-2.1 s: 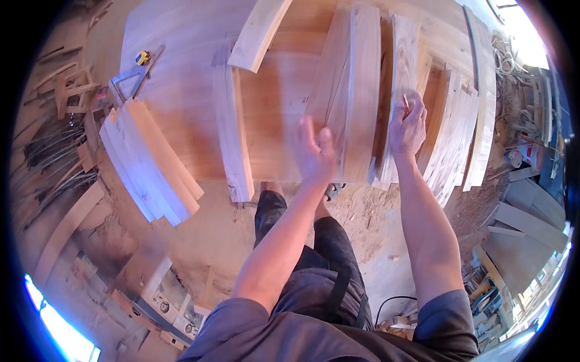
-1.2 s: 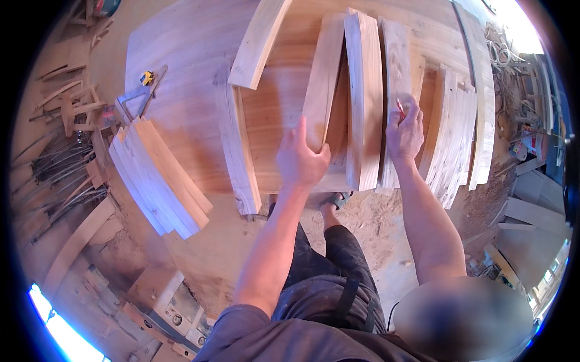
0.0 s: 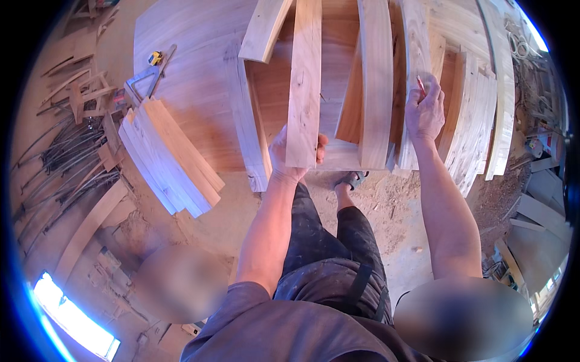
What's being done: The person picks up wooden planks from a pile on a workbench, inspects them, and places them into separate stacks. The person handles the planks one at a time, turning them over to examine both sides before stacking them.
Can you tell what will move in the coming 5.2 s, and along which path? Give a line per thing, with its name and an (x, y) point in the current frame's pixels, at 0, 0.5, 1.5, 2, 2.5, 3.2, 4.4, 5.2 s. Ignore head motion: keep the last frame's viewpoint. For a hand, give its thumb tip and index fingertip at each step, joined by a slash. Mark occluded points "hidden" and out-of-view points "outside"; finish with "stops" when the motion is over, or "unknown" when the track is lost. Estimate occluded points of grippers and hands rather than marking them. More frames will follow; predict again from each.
light wooden plank: (305, 80) (304, 83) (316, 62) (310, 49) (340, 49) stops
wooden plank with a knot at one end: (247, 122) (247, 122) (247, 122) (247, 122) (247, 122) (211, 121) (222, 100) (222, 100)
smooth pale wooden plank: (377, 80) (377, 80) (377, 80) (377, 80) (377, 80) (377, 80) (371, 70) (312, 29)
left hand: (289, 124)/(312, 123) (285, 132)/(318, 131) (304, 119)/(285, 114) (312, 118)/(284, 98) (277, 130)/(248, 120) (222, 135)/(214, 121) (380, 115)/(347, 80) (312, 78)/(293, 50)
right hand: (417, 88)/(433, 77) (418, 89)/(433, 77) (417, 92)/(432, 79) (422, 90)/(435, 78) (423, 89)/(435, 77) (423, 87)/(434, 75) (418, 91)/(434, 80) (405, 92)/(431, 75)

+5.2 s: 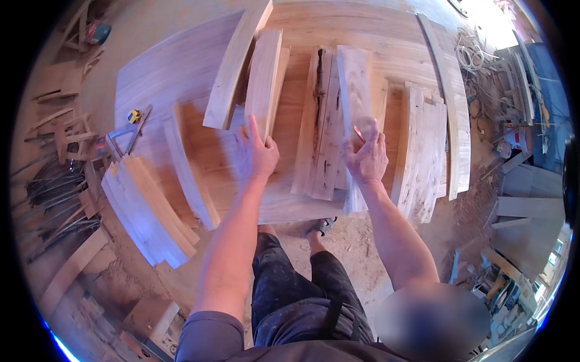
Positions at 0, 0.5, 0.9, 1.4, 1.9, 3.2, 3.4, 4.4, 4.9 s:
smooth pale wooden plank: (263, 95) (261, 93) (260, 93) (260, 95) (260, 93) (258, 91) (260, 99) (258, 111) (258, 111)
pale wooden plank with dark grain: (357, 122) (379, 141) (399, 156) (394, 164) stops
wooden plank with small dark knots: hidden (368, 148) (368, 148) (368, 148) (368, 148) (381, 168) (376, 176) (380, 174) (377, 169)
red pencil: (359, 135) (379, 156) (392, 179) (351, 226) (358, 216) (358, 249) (351, 246) (350, 243) (346, 239)
left hand: (266, 139)/(248, 116) (266, 139)/(250, 115) (265, 138)/(249, 115) (264, 135)/(247, 113) (260, 135)/(245, 112) (262, 135)/(245, 111) (268, 145)/(256, 120) (315, 194)/(317, 175) (329, 183)/(324, 157)
right hand: (350, 140)/(374, 119) (372, 160)/(402, 137) (387, 178)/(416, 160) (338, 225)/(336, 229) (343, 213)/(353, 211) (375, 237)/(350, 236) (372, 235)/(348, 235) (370, 233)/(347, 232) (363, 230)/(346, 226)

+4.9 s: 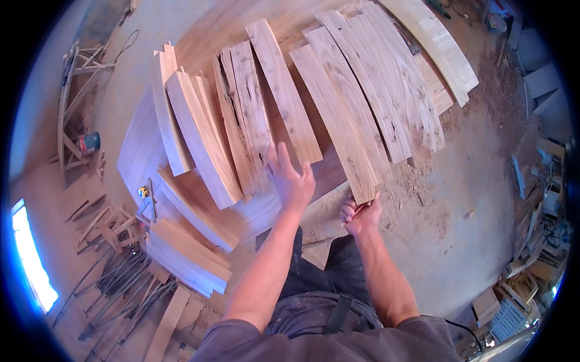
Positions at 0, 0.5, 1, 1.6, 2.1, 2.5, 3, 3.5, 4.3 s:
cracked wooden plank with a stepped end: (284, 91) (288, 108) (301, 139) (309, 171) (312, 176) (307, 183) (320, 196) (320, 185) (318, 186)
red pencil: (362, 208) (368, 211) (359, 226) (362, 230) (355, 245) (363, 243) (355, 264) (368, 249) (374, 240)
left hand: (303, 164)/(279, 143) (317, 144)/(289, 124) (329, 205)/(308, 173) (336, 246)/(329, 211) (306, 192)/(328, 189) (298, 194)/(327, 193) (303, 190)/(332, 190) (300, 190)/(324, 183) (308, 187)/(320, 180)
right hand: (379, 190)/(354, 195) (373, 197)/(359, 199) (359, 208)/(347, 211) (350, 237)/(341, 229) (339, 255)/(352, 233) (351, 246)/(345, 241) (359, 232)/(337, 243) (357, 242)/(348, 240) (354, 254)/(352, 235)

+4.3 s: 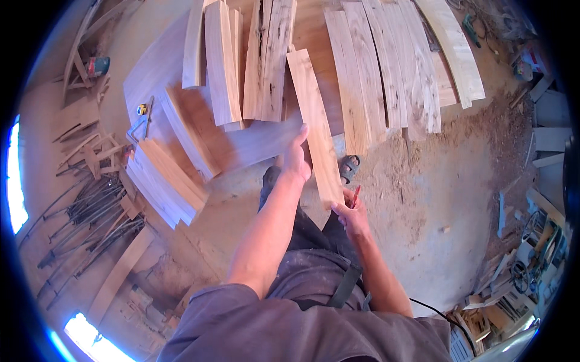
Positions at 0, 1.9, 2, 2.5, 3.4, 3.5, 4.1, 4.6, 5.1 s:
cracked wooden plank with a stepped end: (316, 125) (221, 248) (221, 251) (247, 293) (289, 293) (281, 286) (245, 224) (225, 179) (228, 159)
red pencil: (354, 198) (347, 292) (347, 293) (338, 301) (374, 294) (370, 287) (341, 237) (295, 219) (290, 199)
left hand: (306, 127)/(318, 126) (182, 238)/(199, 223) (185, 240)/(201, 227) (212, 286)/(220, 274) (268, 301)/(256, 281) (268, 292)/(255, 273) (188, 210)/(187, 200) (187, 156)/(185, 148) (200, 163)/(210, 158)
right hand: (332, 205)/(334, 189) (324, 290)/(333, 272) (323, 291)/(332, 273) (316, 313)/(322, 285) (373, 275)/(355, 285) (372, 269)/(353, 278) (326, 251)/(326, 238) (282, 225)/(285, 214) (275, 210)/(278, 198)

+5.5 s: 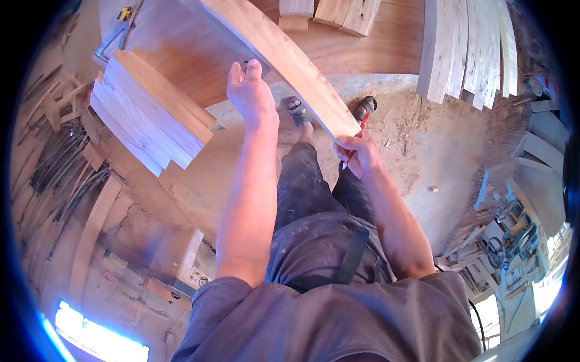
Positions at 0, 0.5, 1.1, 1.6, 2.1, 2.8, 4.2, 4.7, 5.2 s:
cracked wooden plank with a stepped end: (285, 59) (279, 58) (259, 58) (268, 63) (274, 70) (275, 74) (250, 90) (203, 39) (204, 36)
red pencil: (359, 134) (358, 133) (338, 143) (337, 146) (337, 148) (334, 164) hidden (252, 112) (284, 58)
left hand: (254, 61)/(252, 59) (295, 75)/(278, 68) (298, 100)/(274, 87) (257, 85)/(243, 78) (267, 74)/(254, 58) (312, 145)/(281, 99) (214, 44)/(217, 43) (230, 48)/(206, 52) (231, 60)/(205, 63)
right hand: (340, 140)/(338, 129) (339, 142)/(337, 136) (345, 121)/(318, 127) (348, 118)/(321, 125) (346, 118)/(318, 125) (353, 119)/(313, 135) (307, 166)/(316, 146) (263, 109)/(263, 81) (269, 78)/(285, 50)

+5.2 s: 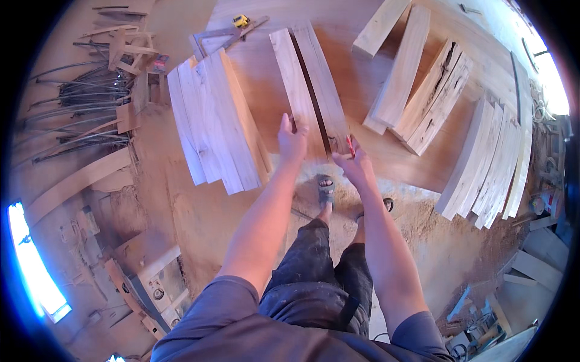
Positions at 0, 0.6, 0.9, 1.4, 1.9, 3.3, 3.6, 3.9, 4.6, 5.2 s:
wooden plank with a knot at one end: (323, 86) (318, 83) (320, 89) (309, 86) (302, 78) (293, 64) (295, 63) (296, 66) (306, 81) (260, 184)
cracked wooden plank with a stepped end: (298, 92) (290, 97) (286, 98) (289, 92) (291, 92) (291, 94) (292, 93) (293, 94) (289, 91) (313, 156)
red pencil: (351, 147) (336, 143) (344, 154) (340, 170) (319, 94) (324, 83) (319, 76) (313, 67) (398, 190) (372, 260)
left hand: (311, 126)/(286, 115) (301, 143)/(275, 123) (294, 147)/(268, 126) (325, 114)/(284, 96) (326, 118)/(290, 104) (327, 119)/(290, 104) (327, 117)/(291, 104) (327, 117)/(289, 103) (323, 117)/(288, 98) (252, 162)/(296, 134)
right hand: (334, 158)/(352, 139) (332, 154)/(352, 141) (336, 167)/(352, 157) (330, 179)/(337, 163) (328, 109)/(315, 90) (312, 80)/(310, 80) (308, 77)/(306, 77) (305, 66)/(303, 65) (384, 191)/(379, 188) (357, 260)/(355, 249)

